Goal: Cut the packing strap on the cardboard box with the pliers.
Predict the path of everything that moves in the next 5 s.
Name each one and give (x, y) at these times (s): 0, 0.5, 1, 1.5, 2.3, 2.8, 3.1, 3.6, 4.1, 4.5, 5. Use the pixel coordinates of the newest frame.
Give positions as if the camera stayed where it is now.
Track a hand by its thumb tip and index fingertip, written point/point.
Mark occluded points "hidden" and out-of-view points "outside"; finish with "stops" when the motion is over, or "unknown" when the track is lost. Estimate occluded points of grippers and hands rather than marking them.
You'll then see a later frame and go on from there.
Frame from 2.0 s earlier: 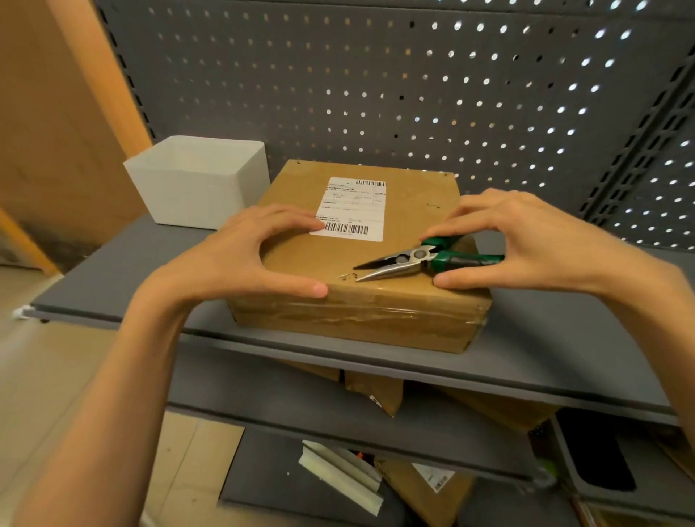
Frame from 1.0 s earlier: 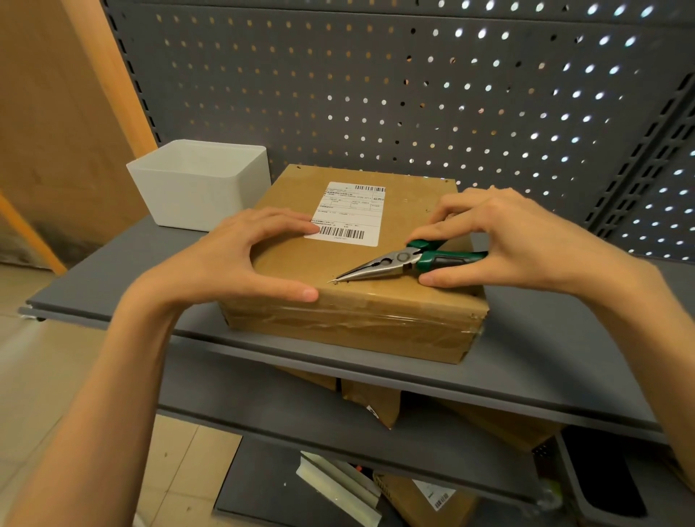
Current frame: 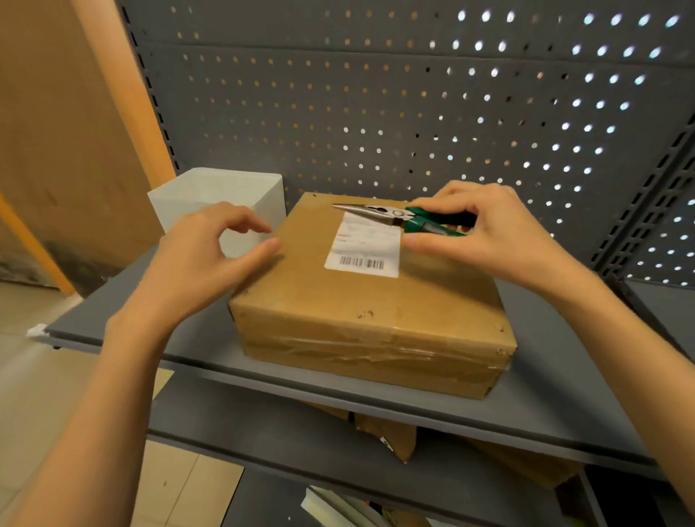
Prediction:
green-handled needle-nose pliers: (405, 217) (278, 149) (319, 141) (470, 213) (517, 260) (508, 258) (513, 257) (514, 257) (527, 247) (515, 250) (515, 252)
left hand: (281, 239)/(275, 228) (206, 216)/(200, 217) (258, 200)/(258, 201) (361, 232)/(360, 216) (360, 229)/(367, 210) (360, 230)/(367, 210) (360, 230)/(367, 210) (361, 230)/(368, 212) (436, 271)/(441, 241) (459, 263)/(453, 231) (459, 261)/(457, 230)
right hand: (402, 237)/(397, 207) (272, 154)/(292, 160) (308, 148)/(329, 148) (455, 223)/(475, 205) (503, 267)/(523, 242) (504, 266)/(513, 261) (509, 270)/(510, 246) (509, 268)/(513, 240) (519, 262)/(519, 237) (512, 257)/(510, 230) (510, 256)/(507, 225)

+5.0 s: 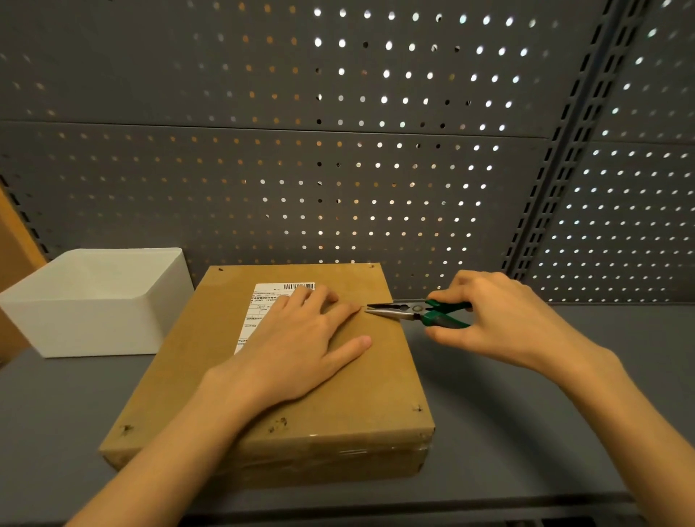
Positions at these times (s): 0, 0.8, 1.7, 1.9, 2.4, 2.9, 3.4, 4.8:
green-handled needle-nose pliers: (424, 311) (416, 316) (417, 310) (422, 309) (427, 309) (419, 300) stops
right hand: (419, 318)/(413, 283) (414, 325)/(412, 304) (414, 320)/(410, 302) (420, 322)/(416, 302) (425, 325)/(415, 298) (418, 318)/(406, 295) (419, 313)/(403, 293) (421, 311)/(402, 290)

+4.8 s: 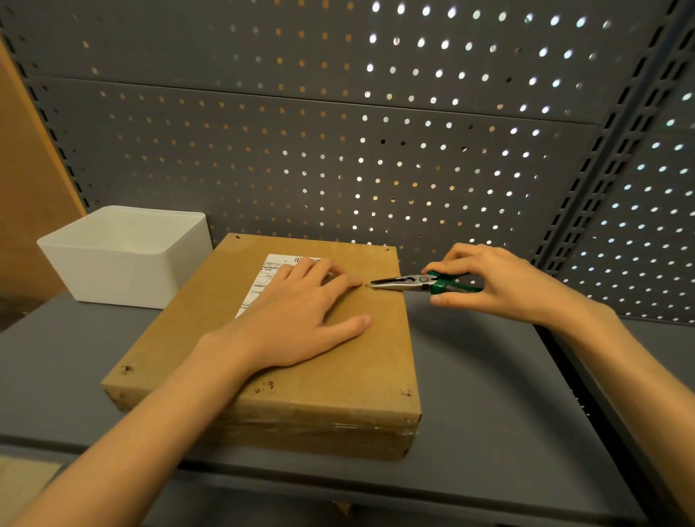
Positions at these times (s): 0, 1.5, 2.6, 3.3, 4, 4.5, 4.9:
green-handled needle-nose pliers: (430, 283) (453, 289) (198, 175) outside outside (376, 290) (445, 337)
left hand: (376, 316)/(373, 274) (373, 316)/(369, 270) (245, 265)/(239, 262) (84, 275)/(89, 276) (191, 260)/(196, 258) (296, 264)/(294, 261) (320, 279)/(318, 273)
right hand: (429, 298)/(413, 275) (431, 298)/(414, 275) (309, 226)/(307, 206) (179, 210)/(193, 193) (280, 220)/(293, 201) (458, 294)/(469, 267) (454, 324)/(467, 300)

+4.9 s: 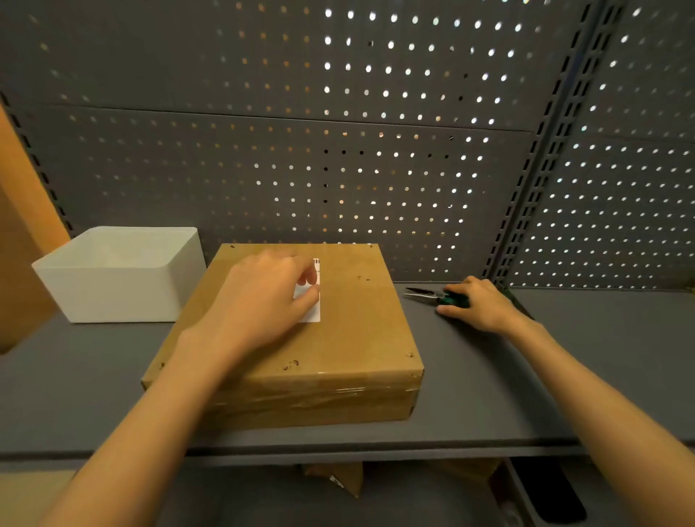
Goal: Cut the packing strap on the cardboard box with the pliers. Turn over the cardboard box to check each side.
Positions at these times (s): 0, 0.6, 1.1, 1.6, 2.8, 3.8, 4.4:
green-handled needle-nose pliers: (442, 298) (436, 313) stops
cardboard box with shipping label: (293, 331) (293, 331) (294, 334) (292, 291) (255, 244) (295, 292) (307, 278)
left hand: (324, 273)/(319, 270) (248, 269)/(248, 259) (218, 299)/(223, 309) (190, 313)/(165, 245) (183, 314)/(165, 245) (139, 227)/(185, 235) (199, 249)/(183, 186)
right hand: (435, 307)/(443, 287) (421, 277)/(428, 264) (360, 311)/(364, 316) (374, 319)/(406, 256) (325, 286)/(395, 167) (407, 253)/(391, 267) (428, 286)/(400, 298)

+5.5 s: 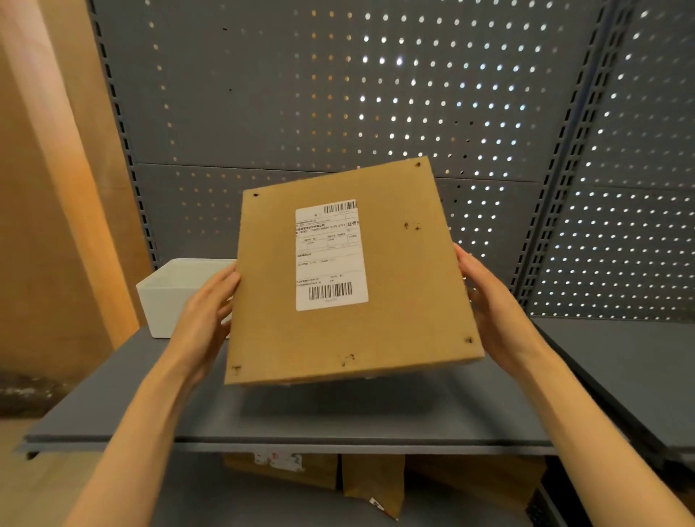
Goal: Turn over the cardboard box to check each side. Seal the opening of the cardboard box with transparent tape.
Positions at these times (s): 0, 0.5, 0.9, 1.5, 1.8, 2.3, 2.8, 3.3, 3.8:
cardboard box with shipping label: (347, 274) (356, 248) (356, 267) (340, 337) (336, 333) (344, 344) stops
left hand: (239, 269)/(259, 260) (261, 258)/(270, 255) (261, 258)/(279, 267) (260, 303)/(279, 306) (258, 301)/(272, 301) (256, 299)/(256, 283) (407, 271)/(402, 257) (680, 312)/(661, 301) outside
right hand: (454, 258)/(437, 241) (453, 244)/(445, 254) (455, 249)/(441, 263) (422, 308)/(407, 322) (418, 306)/(404, 319) (422, 305)/(415, 316) (513, 297)/(526, 288) outside outside

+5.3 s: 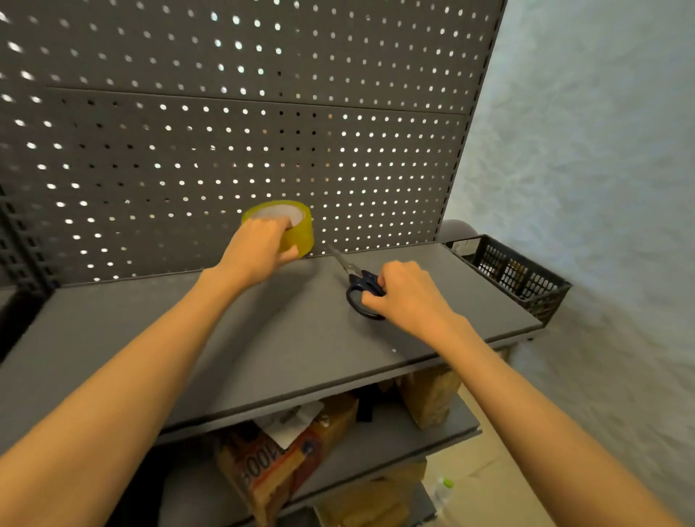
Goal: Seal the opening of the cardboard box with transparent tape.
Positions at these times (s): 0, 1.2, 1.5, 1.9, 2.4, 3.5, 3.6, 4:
yellowish roll of transparent tape: (279, 227) outside outside outside outside hidden hidden hidden
black-handled scissors: (359, 281) outside outside outside outside hidden hidden hidden
left hand: (293, 244)/(280, 238) outside outside outside unknown
right hand: (368, 293)/(387, 300) outside outside outside outside unknown

